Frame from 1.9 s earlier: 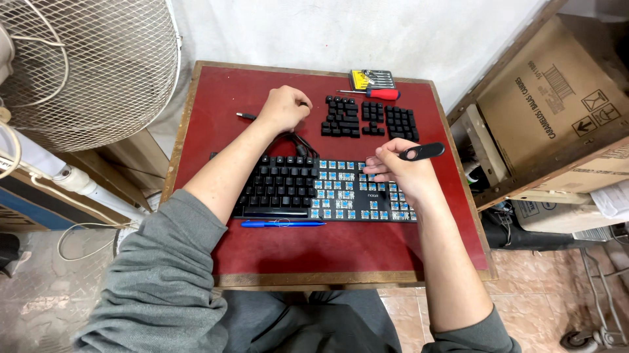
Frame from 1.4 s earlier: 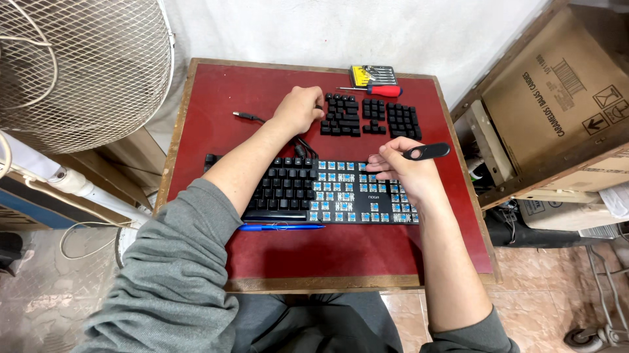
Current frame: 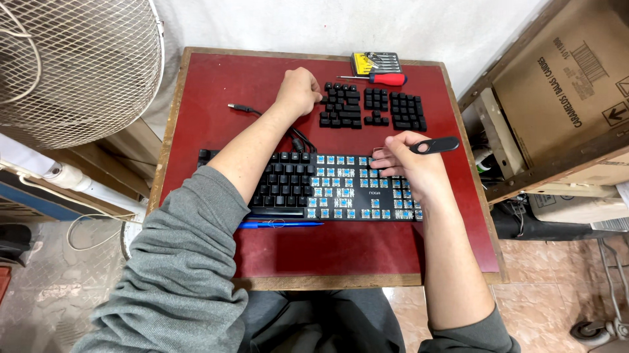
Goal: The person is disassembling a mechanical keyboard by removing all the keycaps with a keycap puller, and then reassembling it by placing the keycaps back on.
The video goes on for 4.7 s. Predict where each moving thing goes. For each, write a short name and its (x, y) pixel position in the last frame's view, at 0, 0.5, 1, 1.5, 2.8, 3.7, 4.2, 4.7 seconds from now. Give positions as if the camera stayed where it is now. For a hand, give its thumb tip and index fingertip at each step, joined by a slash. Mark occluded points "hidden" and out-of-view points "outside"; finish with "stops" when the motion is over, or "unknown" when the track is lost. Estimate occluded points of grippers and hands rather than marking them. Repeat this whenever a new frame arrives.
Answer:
black wire keycap puller: (426, 147) (404, 134) (339, 146) (338, 153) (322, 151) (345, 131) (352, 135) (355, 135)
black keycap: hidden (307, 158) hidden hidden hidden (316, 162) (301, 157) (294, 160)
left hand: (318, 95)/(320, 95) (302, 133)/(310, 123) (302, 173)/(309, 162) (304, 172)/(311, 163) (314, 173)/(311, 166) (316, 169)/(315, 158) (314, 166)/(318, 155) (310, 166)/(324, 142)
right hand: (386, 139)/(383, 150) (375, 132)/(373, 141) (330, 154)/(320, 156) (332, 153)/(322, 163) (312, 153)/(316, 162) (330, 136)/(325, 151) (338, 137)/(327, 146) (337, 138)/(327, 147)

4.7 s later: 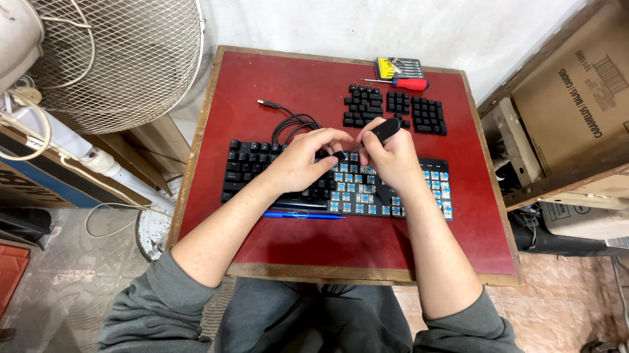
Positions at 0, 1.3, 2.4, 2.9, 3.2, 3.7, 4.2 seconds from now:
black wire keycap puller: (381, 131) (435, 127) (432, 134) (431, 134) (393, 132) (355, 133) (355, 129)
black keycap: (323, 152) (325, 97) (345, 94) stops
left hand: (337, 160)/(351, 138) (328, 106)/(329, 94) (341, 88)/(345, 92) (337, 80)/(342, 86) (336, 91)/(340, 95) (321, 139)/(330, 144) (300, 156)/(301, 146)
right hand: (364, 134)/(354, 142) (427, 124)/(418, 123) (424, 131)/(415, 134) (422, 132)/(414, 135) (384, 131)/(375, 137) (348, 134)/(342, 141) (342, 129)/(340, 134)

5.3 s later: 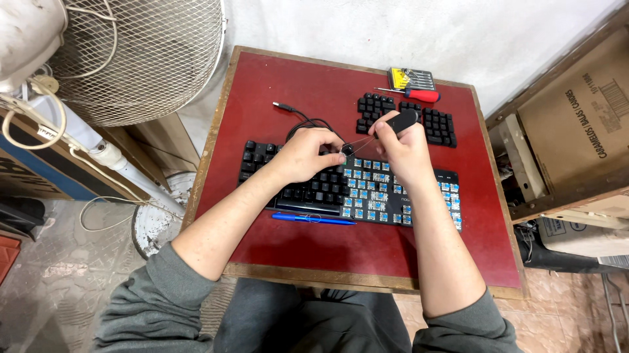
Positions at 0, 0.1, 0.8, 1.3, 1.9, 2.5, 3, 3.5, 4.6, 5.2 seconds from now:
black wire keycap puller: (392, 126) (395, 126) (401, 132) (408, 129) (418, 131) (420, 130) (423, 131) (415, 133) (411, 132) (403, 138)
black keycap: (347, 149) (348, 146) (351, 150) (361, 147) (372, 144) (373, 144) (374, 144) (369, 147) (364, 141) (359, 138)
left hand: (344, 161)/(345, 153) (345, 159)/(346, 153) (352, 159)/(341, 158) (349, 160)/(344, 155) (344, 163)/(349, 156) (343, 160)/(346, 158) (346, 161)/(346, 159) (353, 163)/(354, 152) (367, 151)/(366, 137) (365, 144)/(362, 134)
right hand: (378, 125)/(367, 133) (372, 125)/(365, 131) (352, 144)/(353, 147) (361, 142)/(362, 144) (373, 139)/(372, 140) (375, 138)/(373, 139) (375, 138)/(374, 139) (369, 140)/(370, 143) (366, 133)/(372, 133) (364, 129)/(366, 133)

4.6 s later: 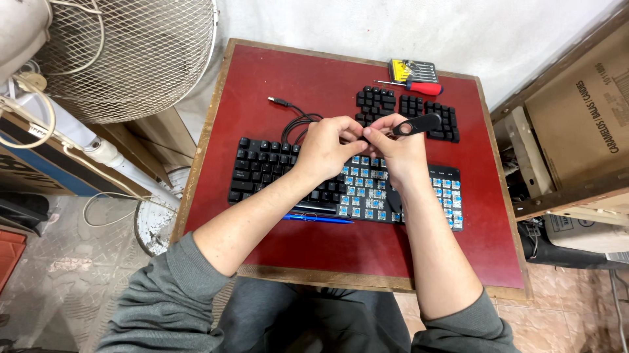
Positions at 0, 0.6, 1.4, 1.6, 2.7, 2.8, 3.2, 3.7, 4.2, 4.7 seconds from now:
black wire keycap puller: (411, 126) (402, 133) (401, 134) (402, 133) (445, 135) (449, 135) (450, 137) (450, 137) (425, 132) (395, 155)
black keycap: (362, 136) (356, 134) (355, 137) (352, 140) (350, 87) (350, 86) (357, 88) stops
left hand: (365, 147)/(363, 133) (362, 139)/(360, 129) (361, 138)/(362, 130) (361, 141)/(364, 127) (348, 80)/(349, 83) (347, 76)/(347, 80) (344, 80)/(355, 88) (347, 83)/(358, 91) (354, 81)/(356, 90) (331, 179)/(341, 169)
right hand: (364, 128)/(370, 128) (361, 124)/(363, 128) (374, 130)/(372, 127) (374, 129)/(373, 125) (413, 121)/(417, 124) (414, 122)/(418, 124) (416, 121)/(421, 125) (416, 121)/(421, 125) (430, 124)/(401, 129) (380, 144)/(367, 166)

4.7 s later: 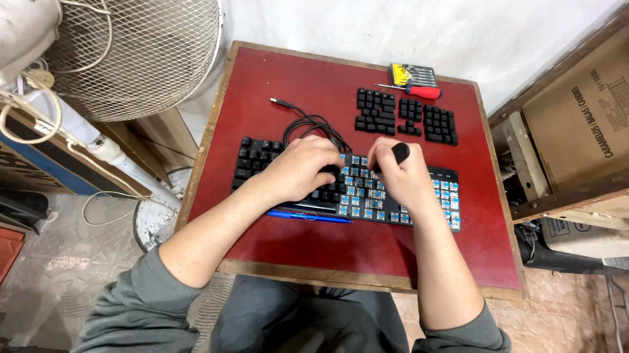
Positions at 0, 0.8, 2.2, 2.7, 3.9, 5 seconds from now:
black wire keycap puller: (395, 155) (376, 179) (382, 180) (374, 190) (348, 195) (340, 208)
left hand: (331, 178)/(341, 168) (295, 208)/(296, 200) (287, 198)/(287, 202) (286, 199)/(285, 203) (295, 202)/(287, 204) (299, 202)/(290, 202)
right hand: (380, 143)/(367, 165) (363, 173)/(353, 191) (367, 171)/(358, 192) (358, 181)/(346, 197) (343, 203)/(351, 212) (340, 218)/(341, 204)

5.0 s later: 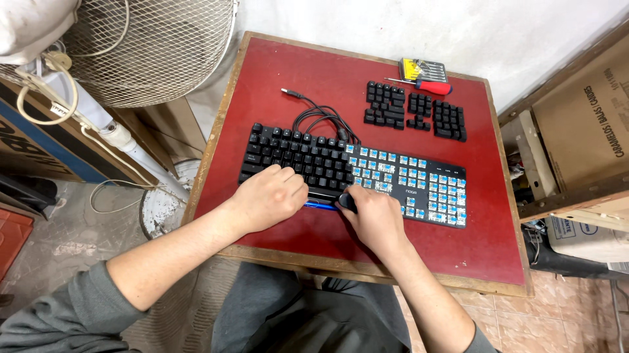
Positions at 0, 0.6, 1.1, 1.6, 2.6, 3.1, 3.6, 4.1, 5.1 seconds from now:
black wire keycap puller: (347, 201) (361, 207) (359, 208) (358, 209) (345, 202) (344, 205) (346, 206) (339, 210) (337, 212)
black mechanical keyboard: (353, 176) (353, 176) (353, 176) (353, 176) (354, 178) (355, 177) (354, 178) (343, 181) (340, 184)
blue pen: (316, 205) (316, 205) (319, 214) (312, 220) stops
black USB cable: (319, 117) (319, 117) (319, 117) (319, 117) (319, 117) (323, 116) (316, 117) (294, 118) (210, 97)
left hand: (308, 192)/(298, 192) (332, 204)/(337, 196) (331, 202)/(343, 194) (328, 211)/(338, 198) (290, 189)/(284, 181) (314, 124)/(319, 98) (297, 124)/(295, 114) (270, 118)/(270, 110) (52, 100)/(76, 83)
right hand: (347, 211)/(348, 197) (361, 215)/(356, 201) (359, 211)/(363, 214) (359, 214)/(359, 210) (344, 209)/(340, 191) (347, 213)/(342, 195) (346, 214)/(342, 196) (338, 219)/(332, 201) (333, 218)/(333, 206)

